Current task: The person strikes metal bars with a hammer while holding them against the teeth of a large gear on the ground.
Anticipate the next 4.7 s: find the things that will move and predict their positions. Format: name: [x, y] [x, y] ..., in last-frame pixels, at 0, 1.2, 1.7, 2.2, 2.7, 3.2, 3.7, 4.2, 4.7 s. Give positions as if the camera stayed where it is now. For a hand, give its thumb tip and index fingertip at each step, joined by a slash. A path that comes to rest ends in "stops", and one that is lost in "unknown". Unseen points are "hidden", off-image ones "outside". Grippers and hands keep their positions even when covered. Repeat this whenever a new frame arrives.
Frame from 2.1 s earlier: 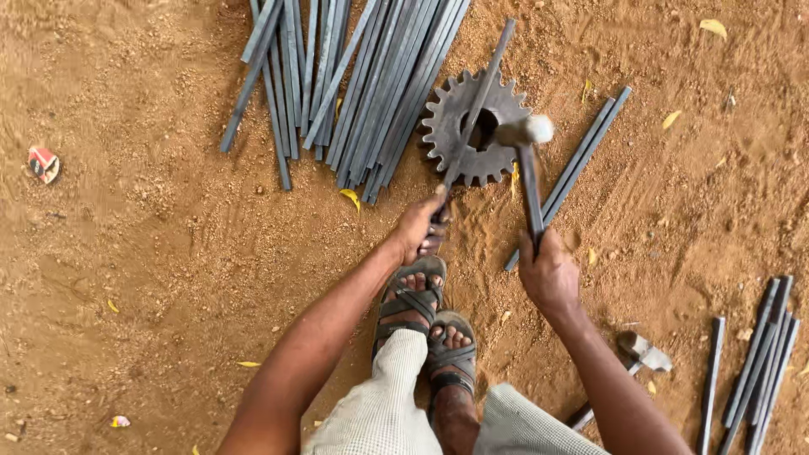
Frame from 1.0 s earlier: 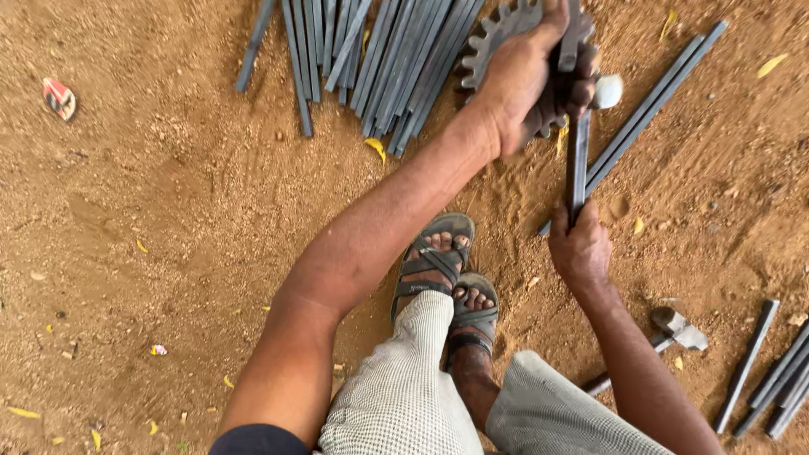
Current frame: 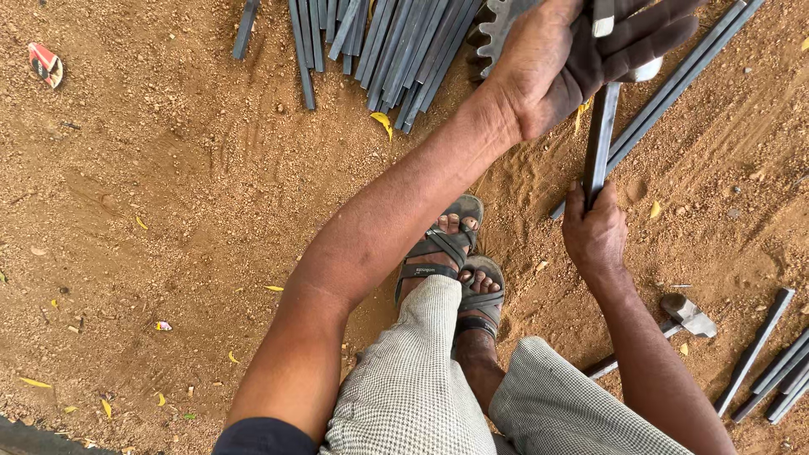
hammer with dark metal handle: [603, 124] [685, 95] outside [614, 112] [607, 128] [607, 126] stops
square steel bar: [604, 13] [566, 21] [554, 40] [570, 32] outside outside outside [634, 2] [628, 11]
left hand: outside [505, 133]/[501, 137] [480, 166]/[475, 160] [513, 148]/[512, 146] [609, 11]/[659, 15] outside/[665, 11] outside/[655, 22] outside/[639, 40] outside/[637, 49]
right hand: [578, 180]/[584, 196] [615, 156]/[609, 165] [677, 154]/[666, 169] [593, 189]/[600, 204] [587, 186]/[594, 203] [579, 192]/[593, 203] stops

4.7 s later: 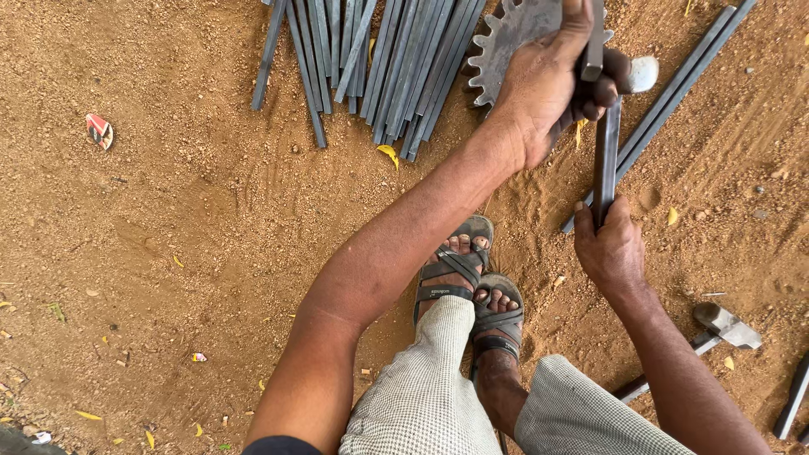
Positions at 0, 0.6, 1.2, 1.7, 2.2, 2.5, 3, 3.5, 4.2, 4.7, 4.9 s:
hammer with dark metal handle: [608, 134] [606, 118] [583, 99] [599, 120] [600, 131] [600, 130] [598, 116] outside [594, 123] stops
square steel bar: [594, 34] [533, 99] [522, 119] [559, 64] [592, 7] [586, 17] [550, 53] [542, 62] [556, 55] [580, 14] [577, 23]
left hand: [577, 12]/[612, 67] [482, 203]/[483, 205] [483, 208]/[481, 239] [531, 149]/[540, 162] [561, 10]/[592, 67] [565, 3]/[594, 67] [501, 153]/[502, 166] [498, 165]/[496, 196] [529, 128]/[538, 146] [555, 19]/[576, 74] [555, 14]/[588, 75]
right hand: [584, 210]/[598, 217] [590, 206]/[604, 218] [594, 185]/[601, 195] [587, 197]/[599, 206] [586, 189]/[597, 198] [582, 191]/[595, 201] [585, 197]/[595, 208] [698, 194]/[676, 204] [582, 195]/[595, 205] stops

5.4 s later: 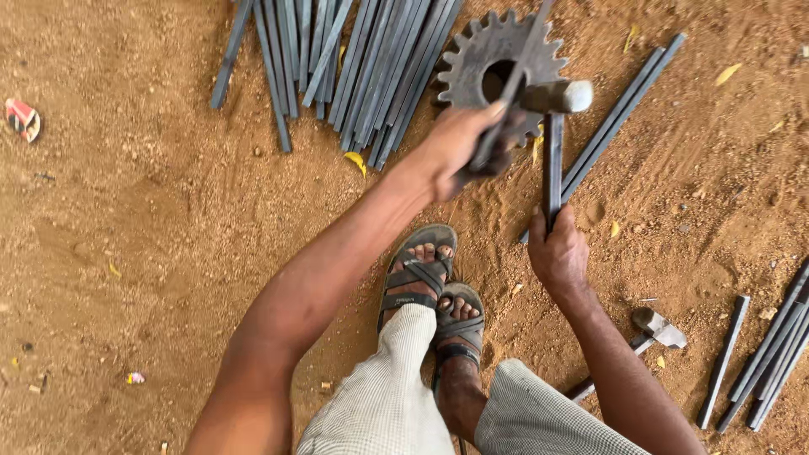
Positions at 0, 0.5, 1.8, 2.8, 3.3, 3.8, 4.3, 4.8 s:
hammer with dark metal handle: [554, 142] [602, 109] [546, 162] [549, 160] [550, 149] [552, 141] [577, 188] [603, 225]
square steel bar: [514, 81] [474, 129] [546, 46] [555, 56] [539, 53] outside outside outside
left hand: [499, 104]/[515, 125] [407, 221]/[405, 200] [533, 68]/[565, 102] [540, 60]/[560, 96] [538, 86]/[552, 101] [338, 74]/[306, 21] [503, 213]/[494, 207] [525, 219]/[516, 203]
right hand: [539, 207]/[549, 216] [572, 207]/[582, 219] [534, 210]/[545, 224] [539, 212]/[547, 219] [535, 211]/[549, 216] [540, 209]/[549, 220] [563, 249]/[575, 263] [583, 274]/[591, 285]

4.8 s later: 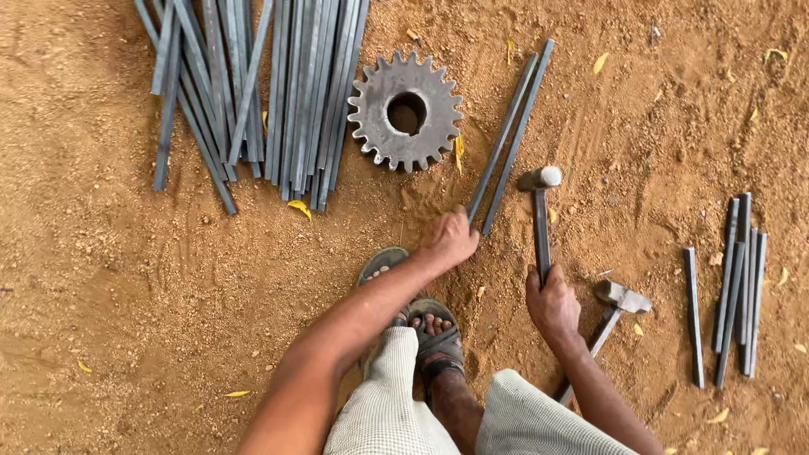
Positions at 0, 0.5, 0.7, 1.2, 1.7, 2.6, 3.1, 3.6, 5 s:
hammer with dark metal handle: [540, 217] [543, 212] [526, 188] [461, 163] [460, 160] [462, 159] [465, 125] [475, 129] [466, 163]
square steel bar: [502, 142] [496, 119] [423, 108] [383, 90] [370, 94] [390, 116] [397, 109] [402, 100] [410, 84]
left hand: [470, 229]/[459, 216] [473, 162]/[481, 172] [416, 176]/[428, 176] [379, 122]/[412, 132] [354, 114]/[391, 130] [384, 138]/[404, 153] [395, 170]/[409, 199] [392, 173]/[414, 192] [390, 72]/[416, 107]
right hand: [534, 267]/[547, 275] [535, 266]/[543, 278] [517, 254]/[522, 265] [464, 223]/[480, 232] [465, 224]/[479, 229] [467, 223]/[479, 228] [466, 212]/[478, 225] [462, 200]/[465, 212] [465, 221]/[477, 227]

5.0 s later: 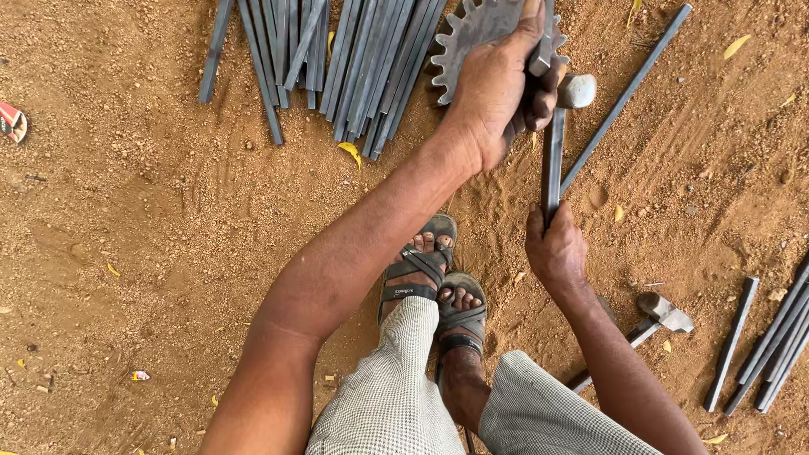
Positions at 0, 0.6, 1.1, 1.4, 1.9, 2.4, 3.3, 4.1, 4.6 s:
hammer with dark metal handle: [555, 142] [552, 141] [548, 137] [550, 132] [550, 136] [731, 92] [552, 124] [554, 120] [549, 125]
square steel bar: [545, 33] [496, 91] [525, 141] [532, 133] [493, 140] [470, 128] [500, 148] [530, 115] [511, 124]
left hand: [532, 12]/[549, 66] [446, 164]/[472, 176] [502, 188]/[555, 194] [503, 157]/[568, 164] [450, 226]/[476, 244] [426, 203]/[436, 238] [471, 214]/[513, 212] [497, 134]/[564, 119] [481, 169]/[524, 161]
right hand: [536, 208]/[547, 217] [539, 212]/[549, 222] [522, 220]/[534, 217] [515, 226]/[533, 209] [533, 211]/[544, 220] [608, 208]/[605, 219] [538, 199]/[550, 212] [519, 221]/[542, 199] [532, 207]/[541, 209]

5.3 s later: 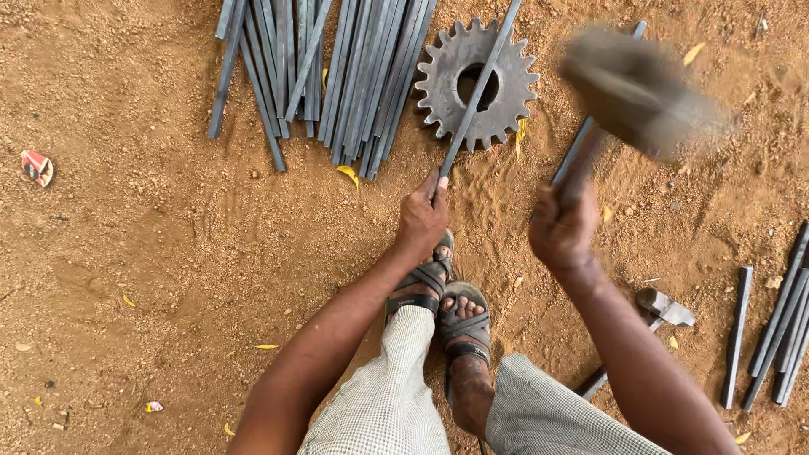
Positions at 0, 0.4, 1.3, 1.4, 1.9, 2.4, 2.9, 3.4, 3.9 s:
hammer with dark metal handle: [600, 133] [532, 148] [528, 137] [527, 136] [526, 146] [698, 159] [535, 148] [526, 149] [525, 148]
square steel bar: [477, 99] [476, 104] [508, 101] [506, 106] [463, 141] [462, 137] [459, 156] [496, 131] [489, 127]
left hand: [444, 189]/[439, 167] [445, 194]/[461, 195] [487, 125]/[531, 132] [485, 133]/[532, 129] [438, 229]/[450, 238] [431, 221]/[440, 248] [442, 227]/[455, 247] [474, 169]/[518, 214] [464, 156]/[513, 185]
right hand: [537, 182]/[541, 195] [525, 210]/[537, 218] [519, 219]/[536, 214] [517, 218]/[533, 210] [523, 215]/[534, 224] [571, 176]/[562, 196] [530, 209]/[546, 211] [507, 240]/[528, 214] [506, 228]/[518, 198]

